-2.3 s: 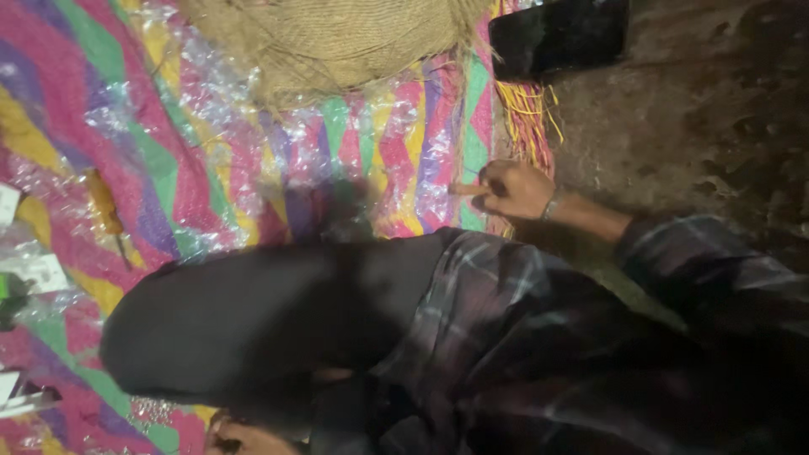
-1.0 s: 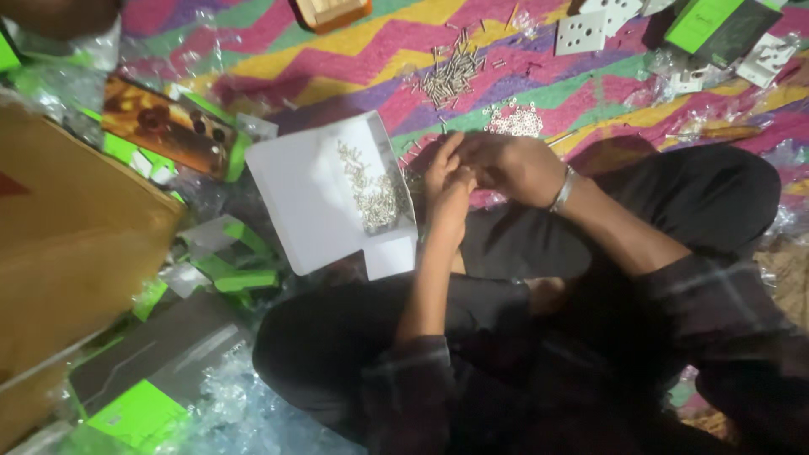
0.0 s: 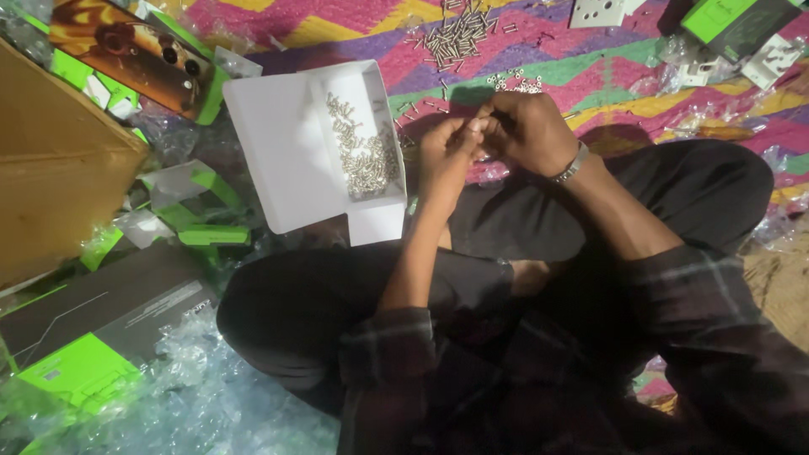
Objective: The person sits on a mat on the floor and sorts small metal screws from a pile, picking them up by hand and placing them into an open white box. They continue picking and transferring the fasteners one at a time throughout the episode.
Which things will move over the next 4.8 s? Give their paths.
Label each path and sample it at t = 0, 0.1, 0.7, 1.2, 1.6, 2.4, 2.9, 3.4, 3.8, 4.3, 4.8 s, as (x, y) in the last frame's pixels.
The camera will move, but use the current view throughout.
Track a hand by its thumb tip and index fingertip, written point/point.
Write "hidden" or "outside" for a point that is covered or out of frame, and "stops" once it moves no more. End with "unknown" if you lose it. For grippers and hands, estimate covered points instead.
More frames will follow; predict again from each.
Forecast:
left hand: (477, 124)/(482, 124) (473, 123)/(478, 127) (473, 127)/(471, 131) (467, 127)/(468, 127) (465, 119)/(474, 127) (469, 120)/(478, 131) (473, 116)/(479, 129) (471, 117)/(473, 135) (474, 121)/(473, 136) (456, 116)/(468, 105) (452, 114)/(467, 99)
right hand: (477, 130)/(486, 117) (475, 132)/(480, 120) (499, 125)/(495, 115) (486, 122)/(480, 119) (477, 122)/(488, 138) (483, 137)/(484, 133) (483, 134)/(490, 133) (485, 131)/(486, 116) (490, 127)/(494, 116) (480, 144)/(471, 131) (476, 156)/(466, 139)

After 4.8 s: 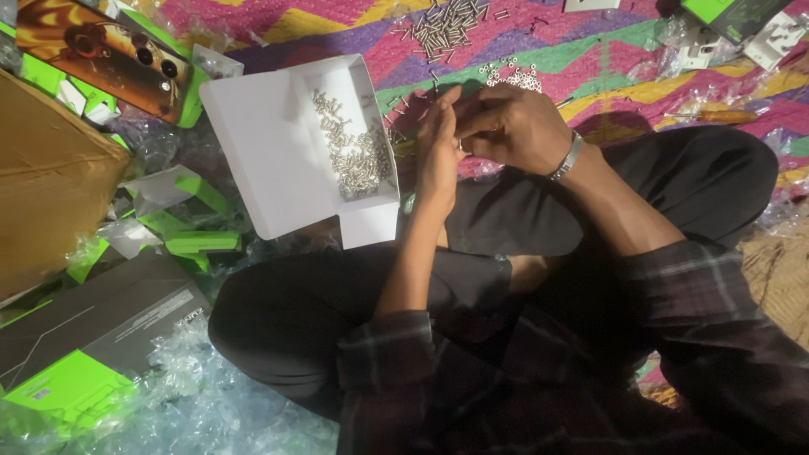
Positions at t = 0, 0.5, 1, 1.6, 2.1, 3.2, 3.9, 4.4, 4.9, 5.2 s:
left hand: (445, 105)/(460, 89) (443, 104)/(454, 78) (462, 110)/(467, 103) (469, 111)/(466, 112) (470, 107)/(468, 106) (469, 102)/(469, 119) (436, 133)/(432, 106) (464, 113)/(456, 108) (472, 108)/(468, 105) (470, 112)/(469, 108)
right hand: (470, 148)/(460, 131) (463, 143)/(460, 126) (473, 128)/(481, 111) (490, 116)/(486, 107) (493, 104)/(489, 118) (492, 115)/(486, 96) (475, 118)/(474, 95) (476, 122)/(461, 92) (482, 122)/(479, 101) (494, 111)/(487, 97)

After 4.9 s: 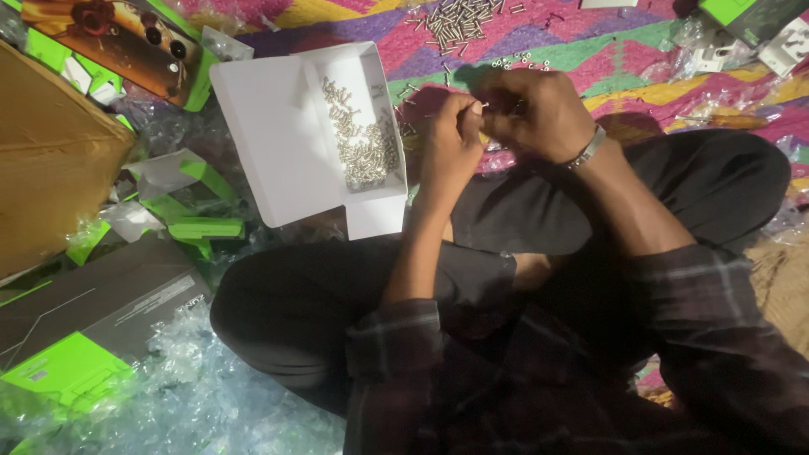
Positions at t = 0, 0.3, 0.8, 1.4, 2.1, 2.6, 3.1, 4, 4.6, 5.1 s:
left hand: (480, 104)/(476, 102) (479, 108)/(478, 104) (470, 105)/(471, 109) (462, 114)/(457, 94) (477, 112)/(472, 102) (477, 107)/(476, 106) (478, 110)/(476, 111) (465, 106)/(449, 83) (446, 92)/(441, 87) (476, 98)/(476, 91)
right hand: (490, 118)/(488, 97) (503, 107)/(496, 93) (496, 106)/(491, 94) (492, 94)/(501, 69) (483, 116)/(487, 98) (487, 113)/(489, 94) (503, 108)/(495, 97) (498, 85)/(501, 71) (480, 118)/(480, 102) (483, 114)/(487, 97)

